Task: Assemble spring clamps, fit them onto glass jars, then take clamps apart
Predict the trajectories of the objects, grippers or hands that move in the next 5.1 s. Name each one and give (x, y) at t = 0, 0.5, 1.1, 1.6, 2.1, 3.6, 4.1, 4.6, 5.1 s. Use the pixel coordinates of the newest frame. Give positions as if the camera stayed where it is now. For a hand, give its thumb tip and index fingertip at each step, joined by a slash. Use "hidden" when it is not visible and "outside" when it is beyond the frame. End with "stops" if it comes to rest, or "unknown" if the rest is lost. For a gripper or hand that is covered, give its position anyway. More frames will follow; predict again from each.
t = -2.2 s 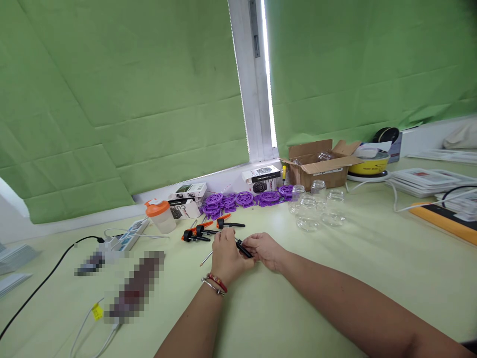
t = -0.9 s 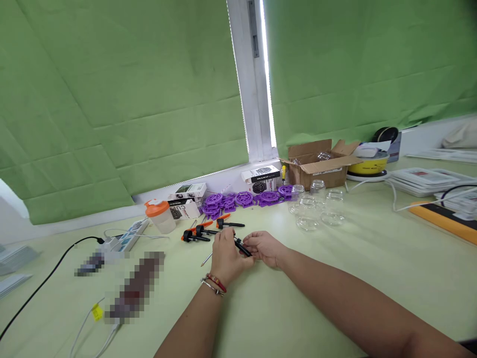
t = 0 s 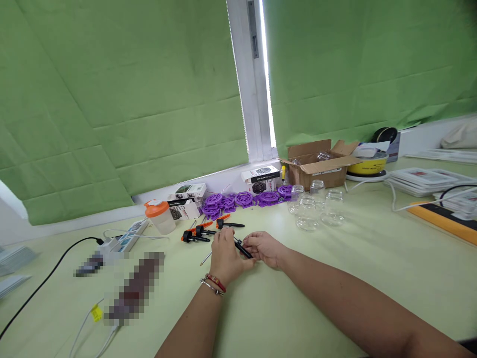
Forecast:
black and orange spray pump head: (239, 245) (239, 246) (236, 240) (234, 236) (237, 233) (251, 226) stops
left hand: (250, 259)/(237, 235) (250, 258)/(237, 235) (251, 257)/(233, 227) (230, 232)/(230, 233) (232, 234)/(228, 232) (228, 249)/(220, 248) (234, 252)/(220, 243) (242, 260)/(231, 241) (247, 239)/(249, 220)
right hand: (245, 244)/(245, 242) (244, 244)/(245, 242) (239, 249)/(240, 252) (251, 241)/(247, 244) (255, 237)/(249, 237) (268, 230)/(270, 220) (270, 246)/(275, 229) (279, 233)/(277, 225) (296, 218)/(315, 197)

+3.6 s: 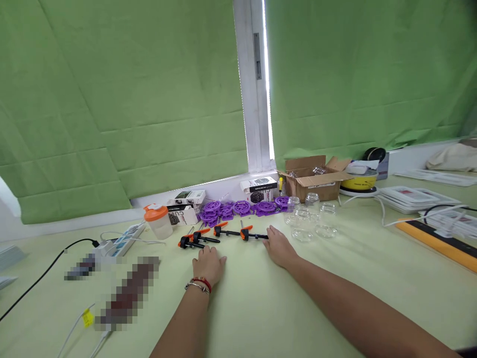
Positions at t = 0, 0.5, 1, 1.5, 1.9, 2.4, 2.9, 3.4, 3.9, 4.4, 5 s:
black and orange spray pump head: (248, 235) (249, 235) (249, 235) (251, 234) (252, 240) (253, 247) (233, 240) (239, 248) stops
clear glass jar: (301, 226) (301, 226) (301, 226) (302, 222) (295, 223) (290, 223) (281, 229) (266, 245) (262, 250) stops
left hand: (225, 257)/(217, 255) (230, 259)/(217, 250) (239, 268)/(229, 248) (244, 247)/(246, 229) (251, 253)/(249, 236) (253, 258)/(252, 240) (237, 249)/(231, 235) (242, 259)/(238, 242) stops
right hand: (265, 240)/(267, 230) (267, 256)/(272, 239) (275, 242)/(273, 234) (292, 229)/(311, 209) (289, 236)/(303, 216) (284, 236)/(296, 218) (290, 240)/(282, 220) (281, 251)/(267, 231) (273, 260)/(263, 235) (272, 262)/(264, 232) (270, 264)/(265, 234)

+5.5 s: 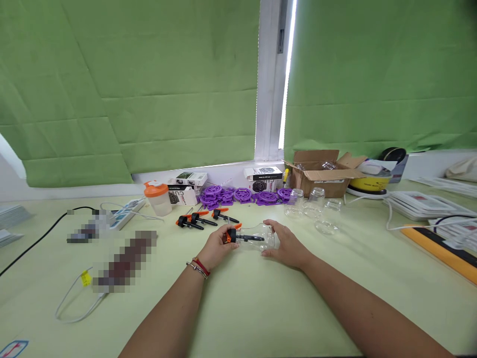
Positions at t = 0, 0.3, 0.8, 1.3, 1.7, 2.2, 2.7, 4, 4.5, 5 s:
right hand: (265, 253)/(264, 224) (265, 250)/(264, 225) (266, 245)/(266, 220) (267, 249)/(265, 225) (268, 243)/(265, 223) (270, 237)/(265, 222) (268, 245)/(267, 220) (275, 226)/(266, 232) (269, 248)/(266, 221) (270, 246)/(265, 223)

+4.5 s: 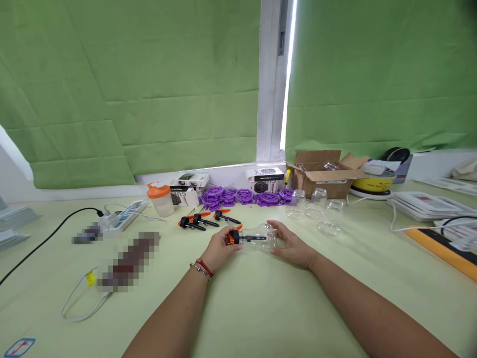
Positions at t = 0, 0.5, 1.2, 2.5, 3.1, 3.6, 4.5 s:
right hand: (271, 249)/(268, 222) (272, 247)/(267, 224) (273, 238)/(264, 232) (273, 244)/(267, 223) (275, 233)/(267, 225) (277, 228)/(268, 235) (275, 240)/(267, 226)

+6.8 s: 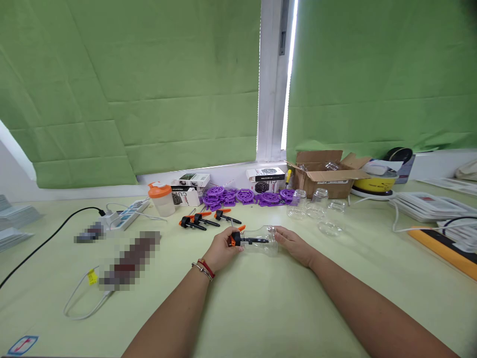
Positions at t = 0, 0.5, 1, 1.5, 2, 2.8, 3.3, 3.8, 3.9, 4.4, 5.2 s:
right hand: (275, 233)/(265, 231) (277, 227)/(267, 233) (275, 252)/(270, 221) (275, 243)/(267, 225) (274, 235)/(263, 226) (277, 228)/(264, 230) (274, 255)/(268, 224) (276, 247)/(267, 226) (276, 245)/(265, 230) (276, 236)/(267, 229) (278, 228)/(267, 225)

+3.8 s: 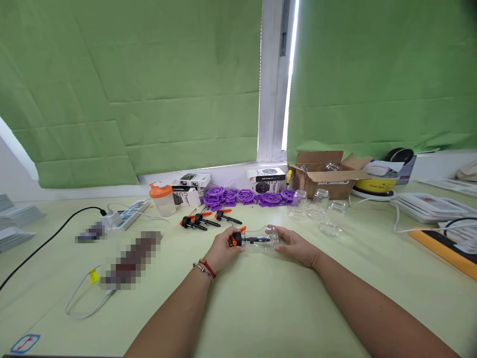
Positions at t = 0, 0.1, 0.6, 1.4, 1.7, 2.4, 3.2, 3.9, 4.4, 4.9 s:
right hand: (276, 248)/(267, 226) (276, 245)/(266, 230) (277, 236)/(267, 229) (279, 229)/(268, 226) (276, 251)/(271, 222) (276, 236)/(267, 229) (277, 228)/(269, 236) (275, 247)/(269, 225) (275, 238)/(266, 231) (278, 228)/(267, 232)

